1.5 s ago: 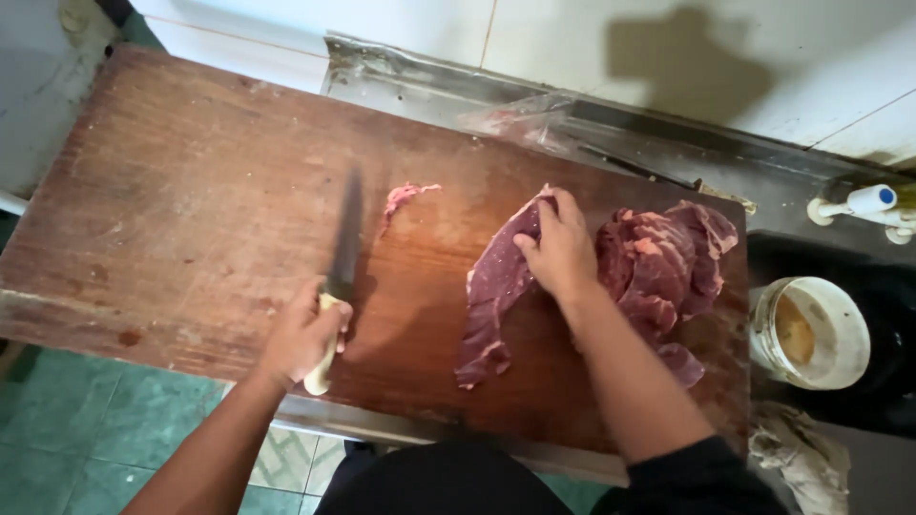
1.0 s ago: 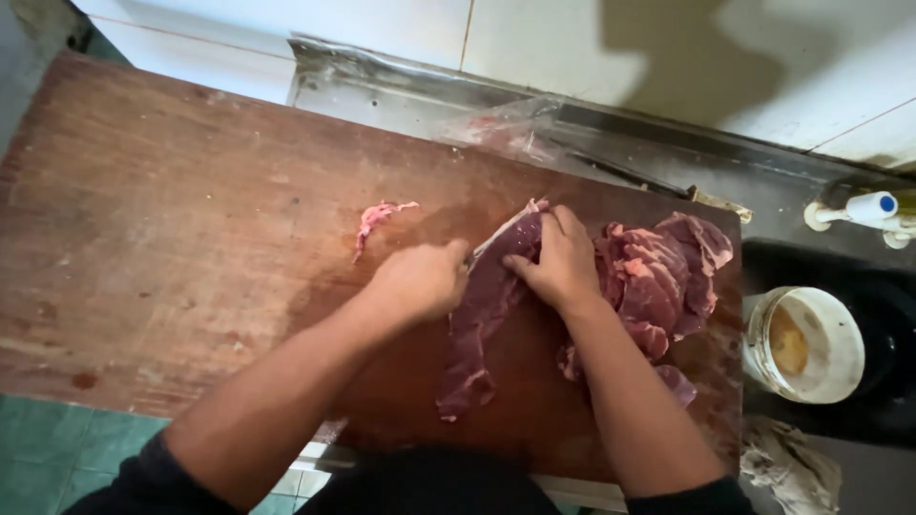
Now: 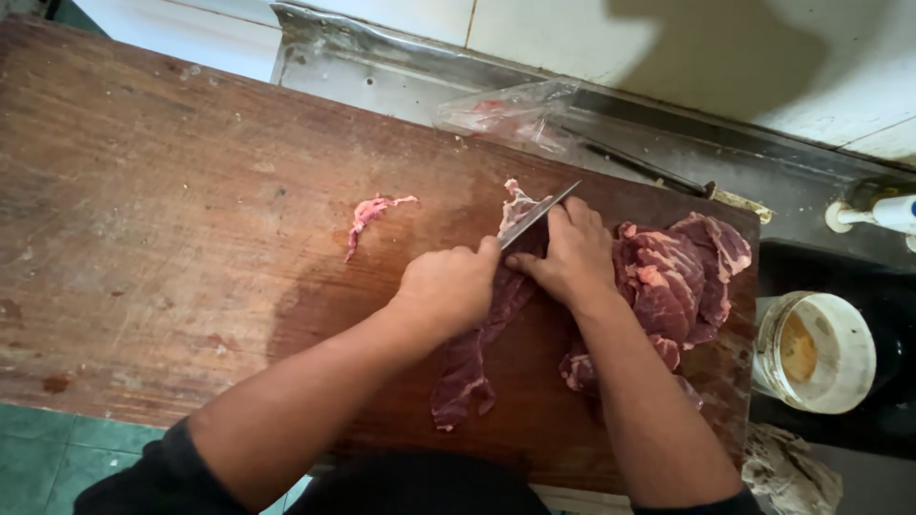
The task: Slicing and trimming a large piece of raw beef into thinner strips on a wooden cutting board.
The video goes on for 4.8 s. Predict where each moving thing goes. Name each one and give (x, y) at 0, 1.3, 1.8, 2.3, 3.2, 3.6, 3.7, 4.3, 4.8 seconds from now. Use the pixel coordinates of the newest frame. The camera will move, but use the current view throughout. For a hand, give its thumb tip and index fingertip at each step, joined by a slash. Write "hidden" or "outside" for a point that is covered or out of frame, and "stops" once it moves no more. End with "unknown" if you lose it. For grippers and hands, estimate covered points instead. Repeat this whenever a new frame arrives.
kitchen knife with cream handle: (504, 240) (544, 216) (410, 260) (463, 301) (424, 371) (410, 377) (414, 383) (451, 347) (363, 385)
long thin beef slice: (494, 312) (488, 314) (487, 300) (487, 314) (486, 307) (471, 333) (469, 320) (482, 295) (485, 312)
thin pale fat strip: (514, 203) (517, 196) (437, 220) (436, 242) stops
left hand: (473, 267)/(478, 250) (518, 232)/(515, 230) (399, 296)/(391, 281) (443, 329)/(436, 322) (424, 413)/(407, 404) (417, 416)/(397, 408) (422, 425)/(403, 416) (440, 387)/(435, 378) (376, 427)/(354, 421)
right hand: (509, 267)/(547, 213) (518, 266)/(547, 214) (512, 264)/(538, 234) (497, 295)/(499, 262) (476, 352)/(463, 337) (472, 348)/(458, 314) (475, 342)/(466, 304) (475, 333)/(469, 298) (446, 407)/(444, 399)

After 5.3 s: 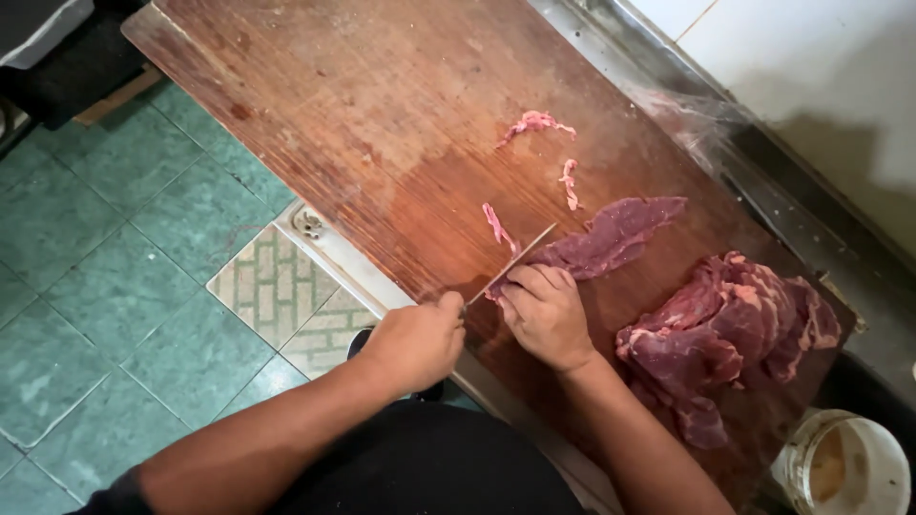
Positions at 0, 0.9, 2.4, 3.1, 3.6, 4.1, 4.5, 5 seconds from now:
kitchen knife with cream handle: (475, 299) (470, 237) (416, 206) (504, 219) (589, 209) (528, 156) (484, 188) (429, 230)
long thin beef slice: (591, 249) (577, 259) (557, 288) (541, 290) stops
small pink meat scrap: (497, 225) (482, 206) (477, 218) stops
left hand: (456, 326)/(444, 317) (458, 270)/(442, 259) (398, 232)/(411, 216) (466, 234)/(492, 214) (563, 193)/(577, 208) (510, 178)/(537, 150) (463, 221)/(476, 193) (412, 246)/(426, 224)
right hand: (497, 298)/(499, 288) (601, 250)/(607, 224) (496, 348)/(513, 328) (565, 254)/(607, 245) (573, 255)/(612, 249) (583, 258)/(612, 251) (603, 276)/(605, 268) (498, 373)/(516, 368)

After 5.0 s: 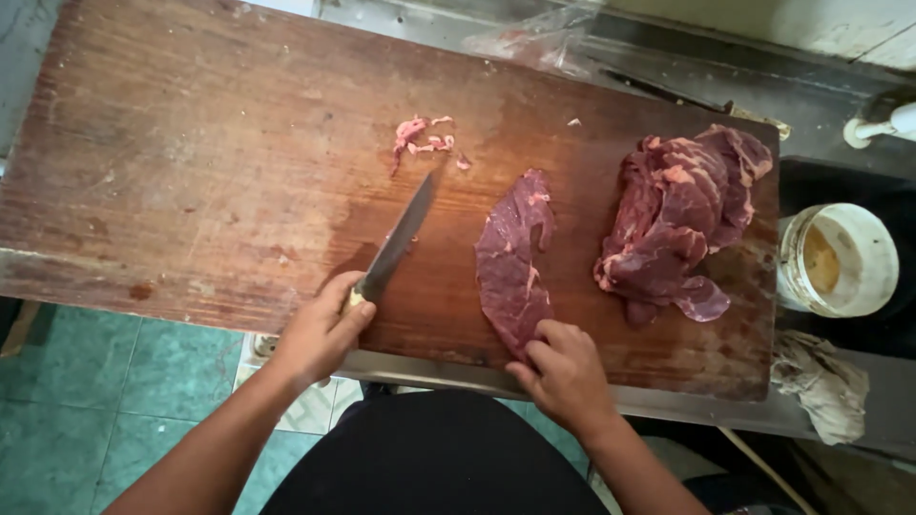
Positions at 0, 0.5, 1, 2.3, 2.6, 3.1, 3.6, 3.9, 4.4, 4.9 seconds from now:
kitchen knife with cream handle: (372, 283) (362, 269) (354, 276) (359, 265) (351, 265) (339, 267) (360, 271) (367, 270) (369, 275) (366, 268)
long thin beef slice: (510, 265) (520, 237) (570, 55) (226, 139) stops
left hand: (365, 310)/(366, 278) (354, 305)/(359, 275) (344, 316)/(353, 284) (350, 299)/(358, 268) (345, 294)/(350, 264) (342, 295)/(337, 263) (359, 305)/(364, 272) stops
right hand: (512, 365)/(525, 352) (544, 303)/(543, 291) outside (719, 254)/(739, 234) (715, 262)/(730, 233) (671, 282)/(679, 274) (788, 230)/(818, 224) (783, 213)/(807, 200) (712, 254)/(733, 237) (777, 281)/(805, 278)

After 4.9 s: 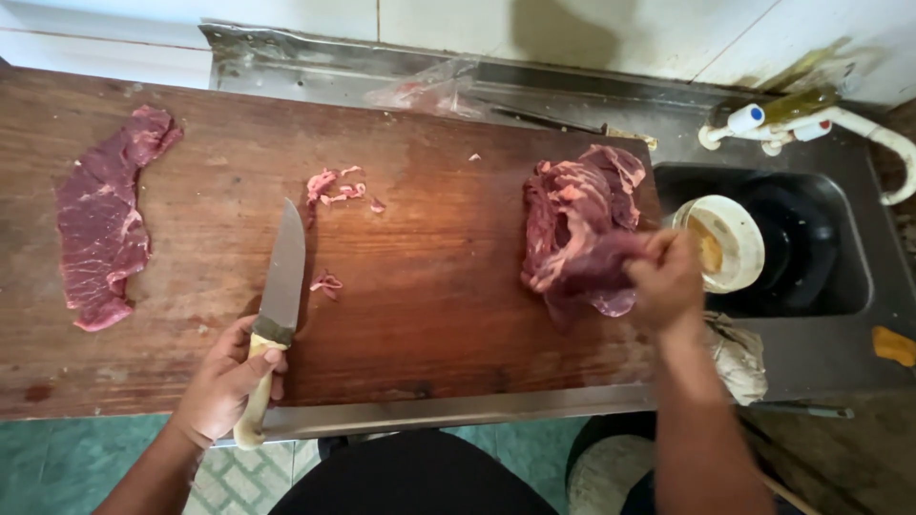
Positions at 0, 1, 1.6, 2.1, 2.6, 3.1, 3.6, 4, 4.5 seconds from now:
kitchen knife with cream handle: (273, 323) (273, 324) (441, 319) (520, 319) (599, 222) (342, 351) (342, 255) (284, 284) (272, 319)
beef slice with fatty edge: hidden (595, 295) (585, 302) (618, 306) (608, 302) (644, 302) (531, 173) (417, 245) (416, 275)
curved pink fat scrap: (321, 182) (321, 182) (321, 182) (321, 182) (321, 182) (321, 182) (320, 189) (292, 198) (294, 198)
small pink meat scrap: (326, 285) (326, 285) (326, 285) (326, 285) (326, 285) (326, 285) (280, 204) hidden hidden
left hand: (272, 357)/(276, 323) (269, 358)/(275, 323) (409, 364)/(434, 318) (495, 336)/(533, 318) (574, 260)/(599, 222) (318, 386)/(321, 350) (328, 280)/(324, 275) (278, 313)/(286, 293) (265, 352)/(273, 325)
right hand: (636, 263)/(652, 256) (580, 333)/(587, 327) (609, 346)/(606, 332) (609, 344)/(609, 336) (613, 339)/(614, 325) (647, 284)/(638, 263) (550, 122)/(552, 97) (374, 324)/(377, 299) (408, 246)/(417, 214)

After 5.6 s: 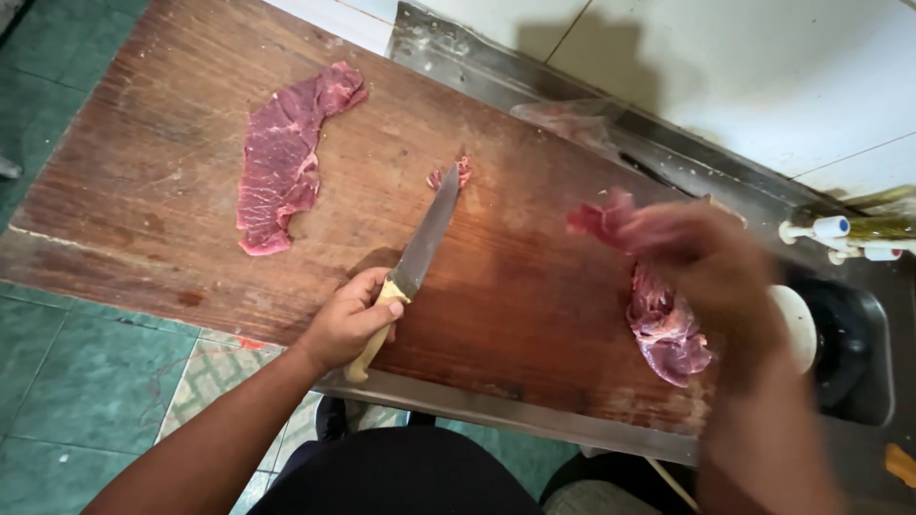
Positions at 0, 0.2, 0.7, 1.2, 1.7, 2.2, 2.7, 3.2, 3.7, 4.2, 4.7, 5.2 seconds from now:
kitchen knife with cream handle: (406, 276) (408, 274) (402, 275) (407, 278) (406, 281) (518, 345) (510, 364) (413, 415) (338, 417) (432, 371) (463, 334) (467, 329)
beef slice with fatty edge: (630, 226) (525, 265) (503, 286) (520, 276) (515, 294) (520, 288) (523, 289) (521, 293) (518, 303) (506, 312) (522, 308) (511, 304)
left hand: (395, 310)/(406, 285) (397, 310)/(405, 283) (393, 310)/(400, 285) (395, 313)/(404, 283) (399, 315)/(404, 283) (506, 388)/(514, 342) (491, 417)/(500, 367) (395, 480)/(400, 411) (323, 481)/(330, 415) (407, 420)/(420, 373) (444, 380)/(459, 336) (448, 379)/(464, 332)
right hand: (629, 254)/(628, 239) (476, 350)/(480, 316) (494, 267)/(506, 241) (467, 333)/(482, 291) (528, 343)/(539, 318) (545, 326)/(544, 312) (547, 331)/(548, 322) (552, 337)/(545, 326) (539, 212)/(525, 198) (540, 265)/(543, 258) (501, 314)/(502, 299) (493, 311)/(491, 285)

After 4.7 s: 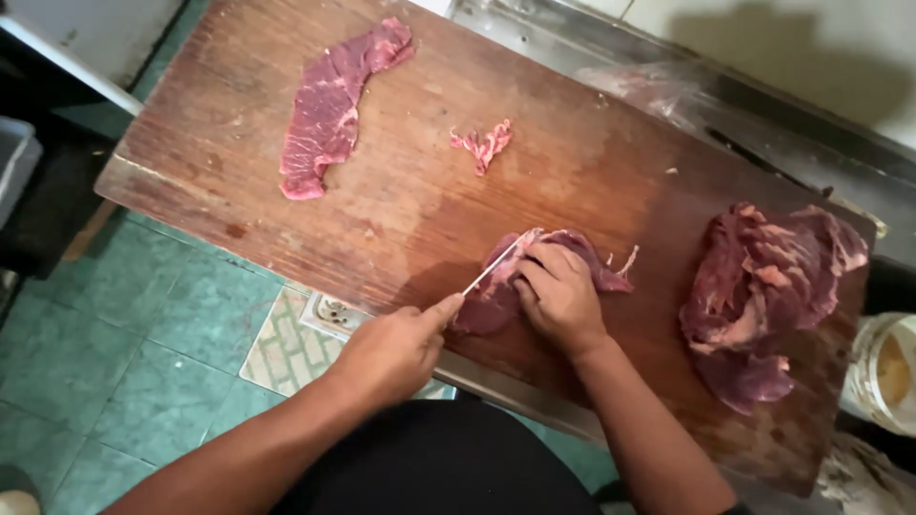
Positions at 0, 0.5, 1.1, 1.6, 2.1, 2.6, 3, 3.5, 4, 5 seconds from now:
kitchen knife with cream handle: (464, 295) (471, 291) (397, 279) (273, 336) (266, 328) (448, 305) (485, 282) (490, 275) (462, 246) (519, 263)
beef slice with fatty edge: (527, 275) (524, 274) (515, 282) (497, 281) (494, 292) (524, 282) (526, 276) (530, 276) (517, 282) (525, 278)
left hand: (437, 336)/(461, 297) (443, 337)/(468, 295) (380, 338)/(393, 280) (268, 375)/(265, 326) (256, 375)/(261, 320) (406, 348)/(440, 306) (448, 324)/(483, 283) (468, 306)/(505, 277) (435, 294)/(462, 249) (485, 297)/(524, 266)
right hand: (509, 281)/(512, 266) (509, 281)/(509, 253) (501, 283)/(510, 269) (431, 195)/(433, 189) (475, 231)/(476, 216) (550, 265)/(561, 246) (537, 274)/(540, 257) (540, 274)/(541, 257) (540, 272)/(542, 259) (546, 282)/(535, 266)

